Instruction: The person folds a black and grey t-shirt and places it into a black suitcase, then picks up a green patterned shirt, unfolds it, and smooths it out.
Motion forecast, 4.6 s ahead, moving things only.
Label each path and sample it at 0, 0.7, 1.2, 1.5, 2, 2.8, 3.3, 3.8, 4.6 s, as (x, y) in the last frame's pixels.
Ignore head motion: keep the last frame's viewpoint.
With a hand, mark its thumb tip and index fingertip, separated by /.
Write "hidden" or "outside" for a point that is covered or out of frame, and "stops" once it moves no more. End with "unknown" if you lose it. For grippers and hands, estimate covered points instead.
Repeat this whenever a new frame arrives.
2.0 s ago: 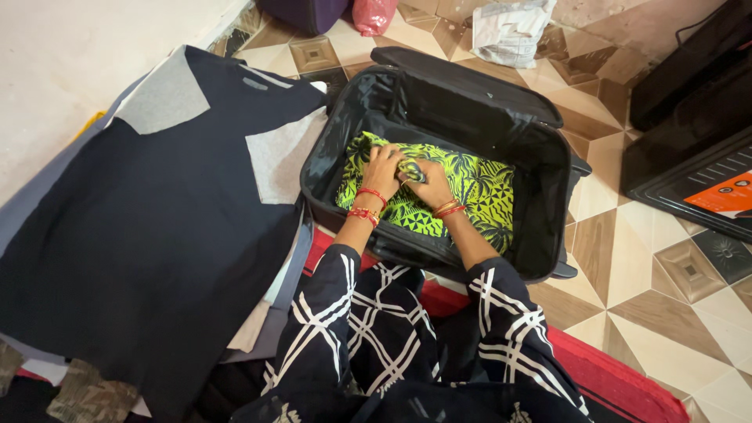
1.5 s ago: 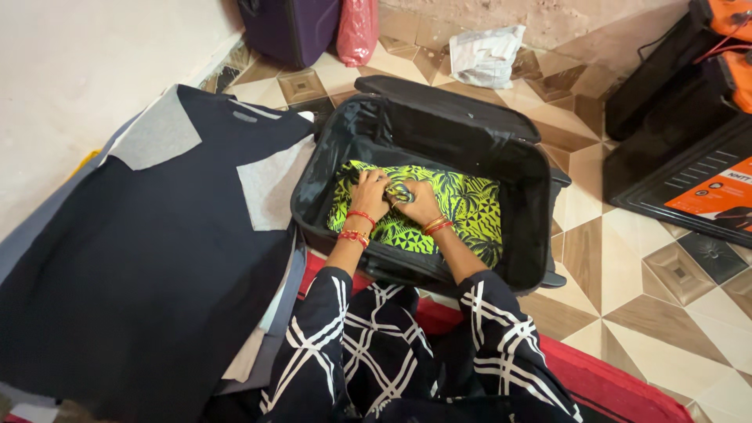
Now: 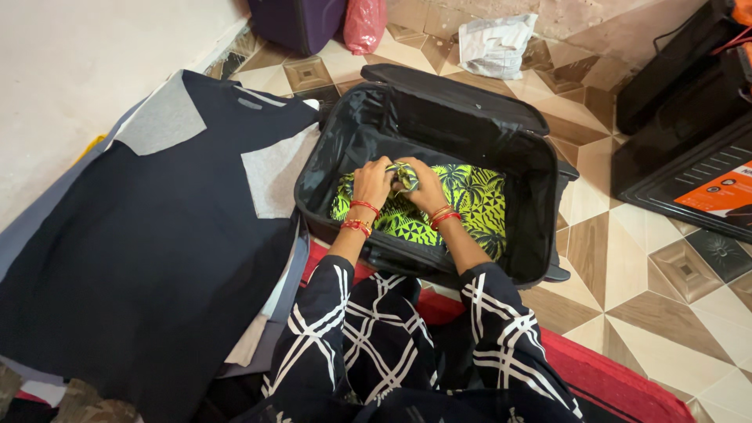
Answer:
green and black palm-patterned shirt: (429, 209) (429, 202) (436, 207) (435, 209) (435, 200) (435, 193) (440, 195) (435, 188) (439, 194)
left hand: (392, 171)/(388, 167) (383, 194)/(385, 184) (383, 179)/(385, 166) (383, 177)/(385, 166) (383, 195)/(386, 188) (391, 179)/(366, 173) (406, 212)/(389, 207) (376, 163)/(372, 161) (406, 210)/(386, 178)
right hand: (394, 186)/(398, 164) (439, 154)/(450, 153) (402, 176)/(411, 160) (400, 180)/(408, 166) (457, 156)/(459, 150) (473, 152)/(481, 142) (480, 151)/(486, 143) (474, 150)/(485, 142) (494, 149)/(503, 140)

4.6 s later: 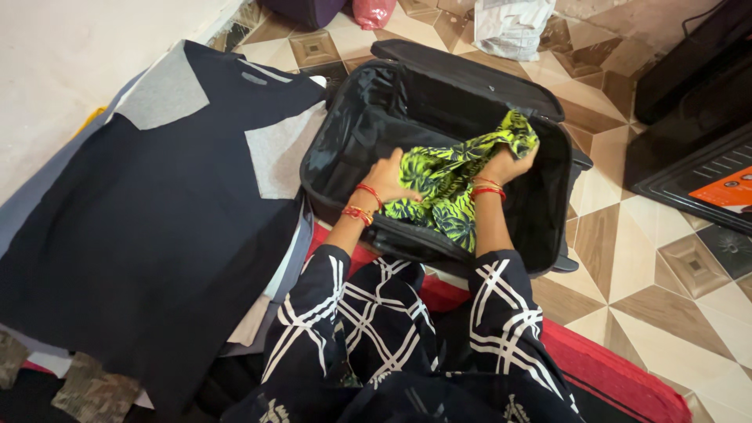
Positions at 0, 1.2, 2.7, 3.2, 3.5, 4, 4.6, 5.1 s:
green and black palm-patterned shirt: (451, 180) (483, 173) (465, 167) (449, 167) (455, 182) (438, 131) (418, 127) (419, 130)
left hand: (416, 194)/(397, 160) (382, 148)/(384, 137) (307, 105)/(308, 99) (306, 119)/(274, 121) (309, 98)/(299, 91) (364, 108)/(362, 79) (330, 174)/(338, 143) (326, 157)/(337, 142)
right hand: (512, 135)/(522, 126) (582, 171)/(593, 167) (628, 186)/(633, 180) (652, 189)/(664, 178) (586, 180)/(593, 166) (568, 144)/(596, 133) (477, 223)/(469, 191) (479, 215)/(474, 199)

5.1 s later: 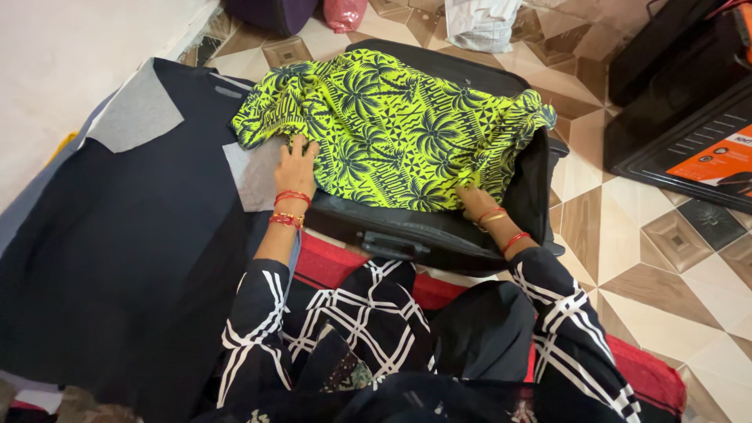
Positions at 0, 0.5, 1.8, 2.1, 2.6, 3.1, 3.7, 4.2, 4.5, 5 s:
green and black palm-patterned shirt: (397, 132) (405, 133) (401, 150) (408, 153) (412, 146) (407, 162) (400, 174) (385, 183) stops
left hand: (307, 166)/(316, 151) (270, 149)/(269, 142) (298, 209)/(297, 185) (315, 222)/(292, 205) (327, 238)/(319, 221) (310, 228)/(296, 205) (257, 191)/(249, 177) (282, 228)/(273, 215) (270, 226)/(270, 218) (302, 260)/(299, 277)
right hand: (464, 210)/(457, 195) (574, 164)/(585, 145) (370, 232)/(368, 201) (368, 221)/(363, 208) (411, 190)/(410, 184) (405, 220)/(397, 206) (453, 227)/(450, 217) (394, 242)/(389, 219) (358, 249)/(349, 216) (354, 245)/(344, 210)

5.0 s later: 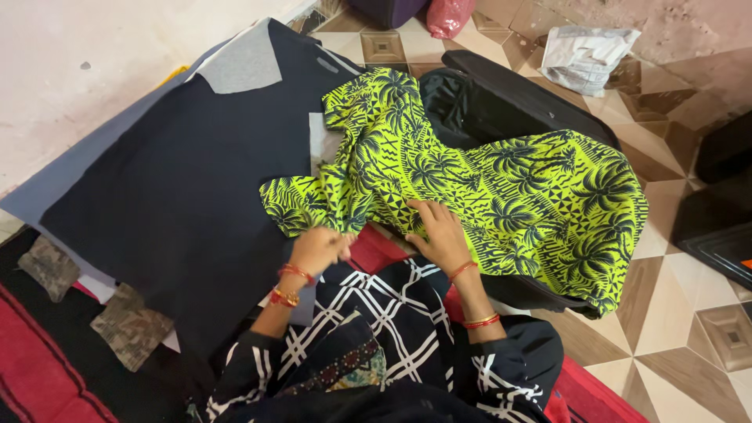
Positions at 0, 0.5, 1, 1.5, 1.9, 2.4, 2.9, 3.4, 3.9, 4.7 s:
green and black palm-patterned shirt: (458, 194) (460, 193) (463, 192) (462, 232) (460, 237) (457, 236) (458, 236) (458, 243) (464, 246) (471, 225)
left hand: (354, 237)/(344, 252) (332, 184)/(321, 160) (310, 189)/(304, 180) (303, 198)/(299, 193) (316, 203)/(312, 203) (319, 205)/(315, 204) (319, 208)/(317, 205) (332, 215)/(331, 210) (347, 204)/(339, 185) (362, 222)/(357, 193)
right hand: (408, 238)/(410, 203) (411, 219)/(423, 202) (438, 211)/(443, 210) (446, 269)/(444, 266) (426, 223)/(430, 207) (434, 215)/(439, 214) (443, 240)/(441, 240) (403, 264)/(405, 263) (400, 244)/(393, 205) (477, 208)/(519, 164)

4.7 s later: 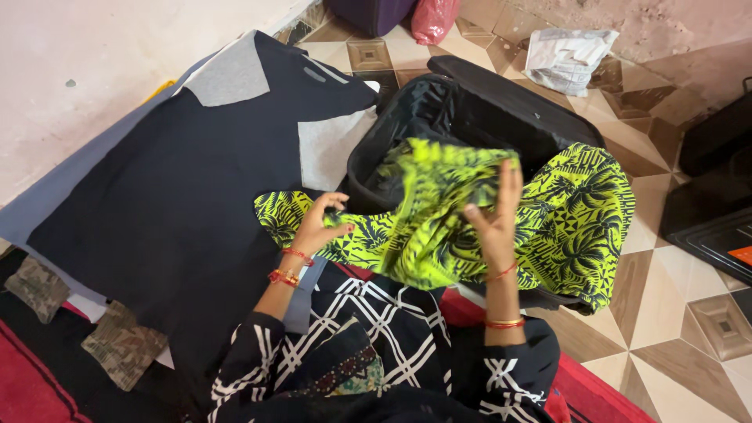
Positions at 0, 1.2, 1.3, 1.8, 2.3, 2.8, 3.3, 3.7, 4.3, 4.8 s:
green and black palm-patterned shirt: (458, 223) (452, 228) (452, 229) (441, 242) (431, 266) (430, 266) (419, 252) (401, 264) (409, 255) (406, 266)
left hand: (351, 227)/(345, 198) (268, 201)/(268, 197) (269, 202)/(270, 199) (275, 203)/(276, 199) (278, 202)/(278, 196) (280, 203)/(279, 199) (284, 203)/(279, 195) (286, 202)/(281, 194) (291, 203)/(288, 195) (308, 210)/(307, 202)
right hand: (463, 206)/(501, 161) (503, 266)/(502, 259) (505, 261)/(504, 256) (467, 286)/(463, 281) (438, 239)/(439, 222) (492, 259)/(499, 255) (470, 296)/(479, 293) (422, 250)/(425, 239) (463, 212)/(464, 213) (428, 218)/(432, 212)

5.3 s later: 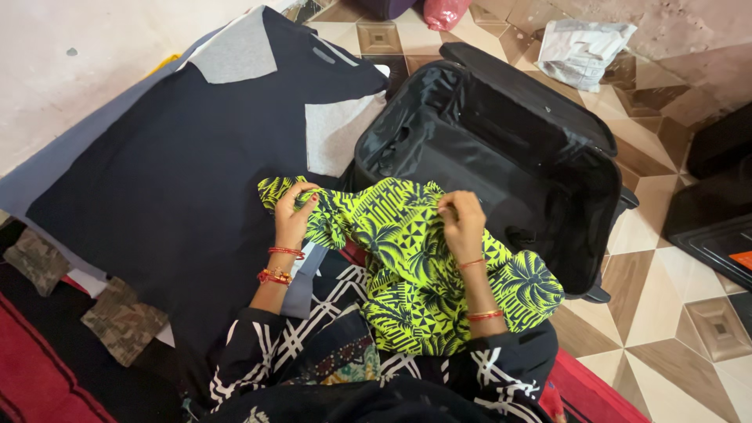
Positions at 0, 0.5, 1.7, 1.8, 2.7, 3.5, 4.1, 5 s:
green and black palm-patterned shirt: (411, 258) (415, 271) (424, 263) (424, 263) (440, 278) (428, 244) (328, 251) (319, 244)
left hand: (318, 196)/(317, 188) (326, 205)/(328, 199) (333, 218)/(332, 203) (315, 213)/(323, 199) (382, 274)/(393, 247) (368, 239)/(366, 231) (242, 196)/(255, 189) (173, 180)/(171, 166)
right hand: (441, 206)/(445, 204) (426, 220)/(427, 213) (499, 209)/(519, 214) (496, 212)/(516, 215) (513, 219)/(497, 204) (500, 208)/(490, 197) (464, 218)/(455, 214) (462, 208)/(461, 221)

